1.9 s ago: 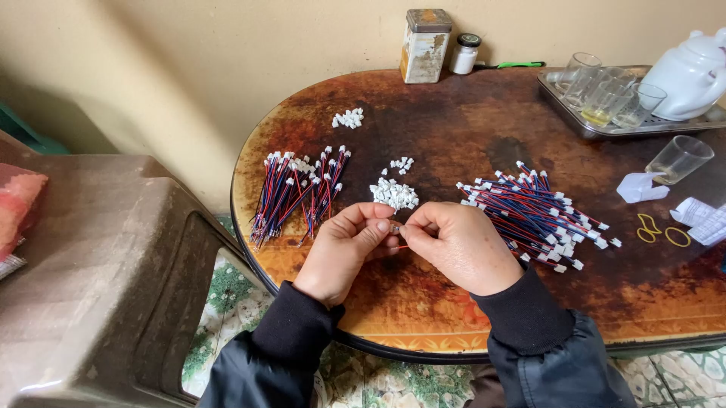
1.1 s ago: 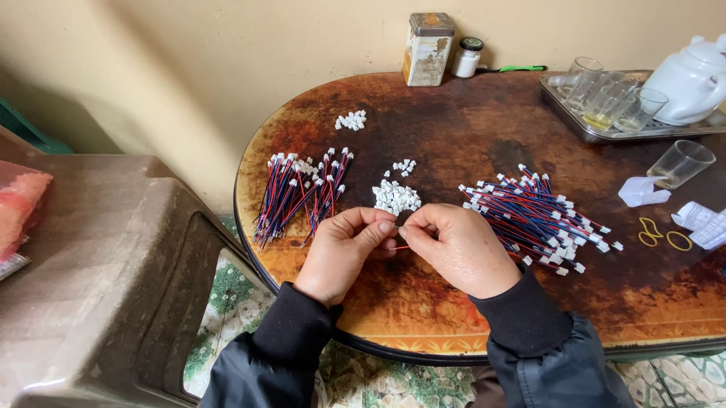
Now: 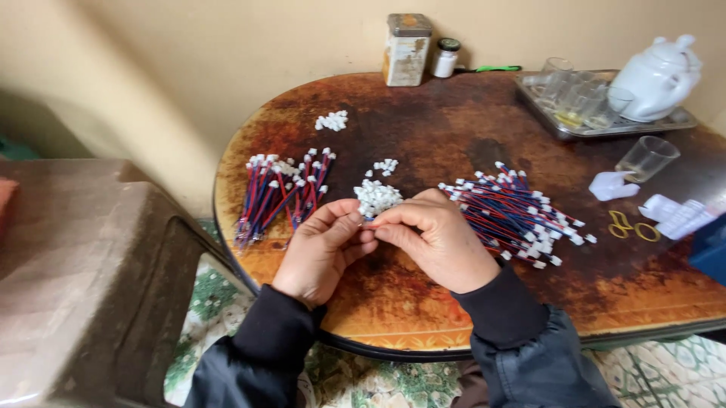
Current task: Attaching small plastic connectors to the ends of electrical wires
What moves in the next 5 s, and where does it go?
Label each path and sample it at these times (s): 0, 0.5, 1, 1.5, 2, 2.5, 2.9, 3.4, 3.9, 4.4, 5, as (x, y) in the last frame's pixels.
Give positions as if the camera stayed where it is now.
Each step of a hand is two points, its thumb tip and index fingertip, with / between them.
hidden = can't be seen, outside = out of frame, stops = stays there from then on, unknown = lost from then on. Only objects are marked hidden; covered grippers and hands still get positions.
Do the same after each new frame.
red and blue wire with white plug: (370, 224) (373, 222) (374, 222) (377, 223) (466, 219) hidden hidden hidden hidden hidden hidden
red and blue wire with white plug: hidden hidden hidden hidden hidden hidden (320, 178) (380, 202) (401, 198) (382, 227) (383, 223)
small white plastic connector: (363, 220) (364, 218) (366, 219) (371, 219) (435, 208) hidden hidden hidden hidden hidden hidden
left hand: (358, 215)/(358, 209) (358, 215)/(360, 208) (361, 215)/(363, 208) (360, 210)/(360, 203) (334, 215)/(306, 212) (307, 206)/(299, 208) (314, 205)/(308, 208) (363, 205)/(360, 189) (360, 212)/(366, 224) (371, 230)/(377, 232) (369, 217)/(376, 224)
right hand: (377, 228)/(373, 228) (380, 224)/(387, 231) (384, 222)/(388, 230) (386, 216)/(388, 222) (485, 202)/(495, 189) (330, 191)/(322, 175) (326, 157)/(326, 145) (389, 192)/(393, 180) (445, 182)/(447, 171) (388, 226)/(385, 228) (392, 221)/(385, 225)

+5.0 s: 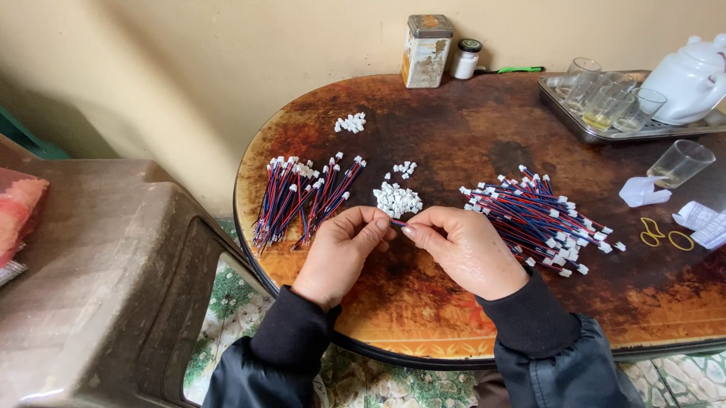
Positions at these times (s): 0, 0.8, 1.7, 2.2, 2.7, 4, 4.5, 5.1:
red and blue wire with white plug: (400, 224) (396, 228) (416, 236) (413, 246) (405, 230) (399, 230) (397, 234) (396, 250)
left hand: (387, 218)/(394, 225) (386, 216)/(392, 225) (379, 234)/(387, 224) (388, 228)/(391, 223) (387, 218)/(395, 216) (385, 222)/(396, 220) (384, 224)/(393, 221) (389, 229)/(398, 228)
right hand: (411, 222)/(403, 226) (407, 223)/(401, 223) (429, 218)/(424, 222) (421, 227)/(417, 232) (415, 231)/(412, 235) (406, 232)/(404, 237) stops

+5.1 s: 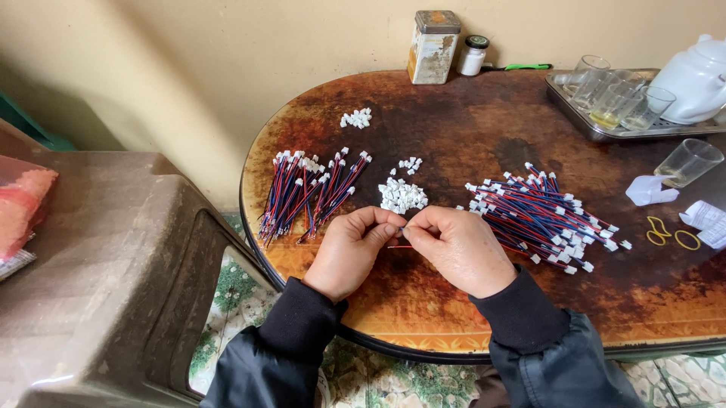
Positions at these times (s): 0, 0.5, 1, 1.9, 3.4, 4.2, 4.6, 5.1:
red and blue wire with white plug: (403, 245) (402, 245) (397, 228) (394, 226) (400, 217) stops
small white plastic connector: (399, 230) (396, 225) (392, 221) (392, 221) (392, 219) (391, 214) (395, 217) (395, 219)
left hand: (396, 224)/(405, 224) (395, 223)/(399, 219) (388, 216)/(395, 216) (385, 214)/(392, 215) (386, 214)/(393, 213) (387, 209)/(393, 208) (391, 213)/(397, 213) (390, 215)/(396, 216)
right hand: (411, 230)/(408, 235) (411, 229)/(407, 234) (409, 228)/(398, 222) (399, 232)/(399, 228) (408, 217)/(417, 228) (406, 218)/(409, 222) stops

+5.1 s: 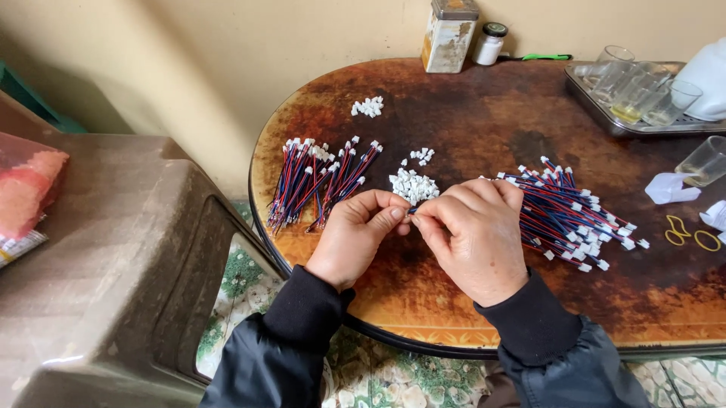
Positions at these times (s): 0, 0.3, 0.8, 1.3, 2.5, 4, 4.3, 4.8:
red and blue wire with white plug: (413, 212) (414, 213) (505, 217) hidden hidden hidden hidden hidden
red and blue wire with white plug: hidden hidden hidden hidden (434, 216) (420, 222) (421, 213) (423, 209)
small white plastic connector: (407, 211) (435, 208) (473, 203) hidden hidden hidden hidden hidden
left hand: (403, 206)/(409, 208) (408, 209)/(414, 209) (330, 187)/(319, 177) (319, 167)/(313, 165) (421, 219)/(424, 224) (412, 222)/(416, 228) (405, 214)/(409, 214) (413, 210)/(413, 213)
right hand: (416, 212)/(425, 220) (418, 211)/(427, 219) (520, 182)/(527, 178) (471, 180)/(472, 177) (450, 207)/(435, 202) (430, 216)/(423, 218) (436, 210)/(432, 217) (439, 205)/(431, 209)

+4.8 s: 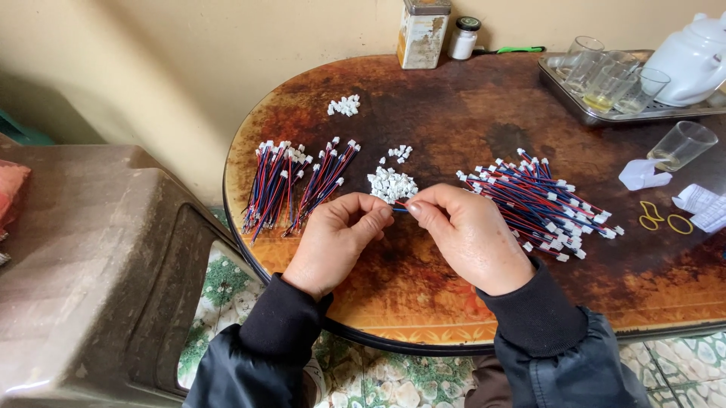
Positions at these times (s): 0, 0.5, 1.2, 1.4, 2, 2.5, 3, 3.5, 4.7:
red and blue wire with white plug: (402, 207) (405, 231) (437, 227) (436, 229) (420, 232) (421, 232) (422, 230) (414, 221) (412, 224)
small white plastic connector: hidden hidden hidden hidden hidden hidden (396, 200) (401, 217) (399, 218)
left hand: (391, 209)/(392, 212) (391, 208)/(397, 212) (370, 194)/(381, 199) (384, 214)/(390, 213) (385, 219)/(385, 216) (392, 218)/(390, 212) (391, 200)/(391, 195) (397, 213)/(400, 211) (389, 212)/(396, 209)
right hand: (416, 203)/(410, 207) (416, 208)/(407, 217) (447, 204)/(441, 209) (447, 207)/(441, 211) (429, 212)/(426, 216) (430, 211)/(428, 214) (429, 214)/(422, 222) (423, 220)/(419, 229) (423, 223)/(420, 231)

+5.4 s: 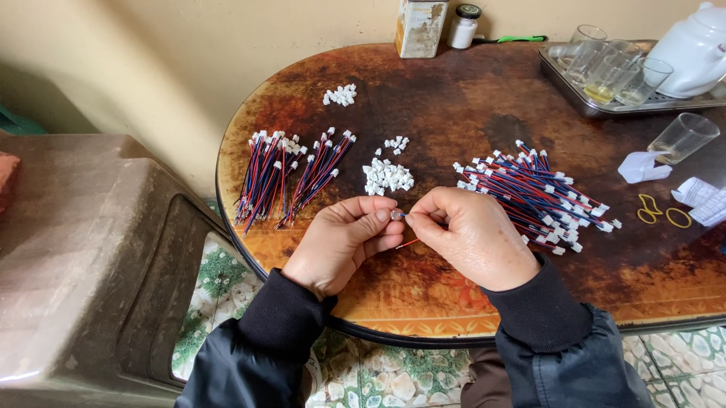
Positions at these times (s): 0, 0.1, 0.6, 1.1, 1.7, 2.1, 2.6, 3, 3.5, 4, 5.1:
red and blue wire with white plug: (407, 221) (408, 221) (405, 223) (404, 234) (392, 212) (395, 210) (394, 210) (395, 210) (417, 190) (470, 202) hidden
small white plastic connector: (397, 214) (397, 215) (398, 215) (397, 217) (385, 207) (385, 208) (385, 209) (388, 209) (407, 188) (446, 192) hidden
left hand: (389, 211)/(395, 207) (388, 211)/(394, 207) (390, 212)/(392, 204) (392, 211)/(398, 210) (379, 201)/(387, 203) (379, 204)/(386, 203) (380, 205)/(387, 205) (380, 205)/(387, 204) (358, 187)/(360, 179) (327, 183)/(316, 185) (371, 200)/(376, 206)
right hand: (414, 215)/(415, 224) (413, 215)/(415, 223) (415, 217)/(413, 222) (410, 218)/(409, 221) (401, 216)/(396, 216) (405, 216)/(407, 224) (405, 206)/(411, 217) (404, 205)/(409, 216) (423, 187)/(425, 195) (480, 172)/(488, 169) (444, 170)/(439, 174)

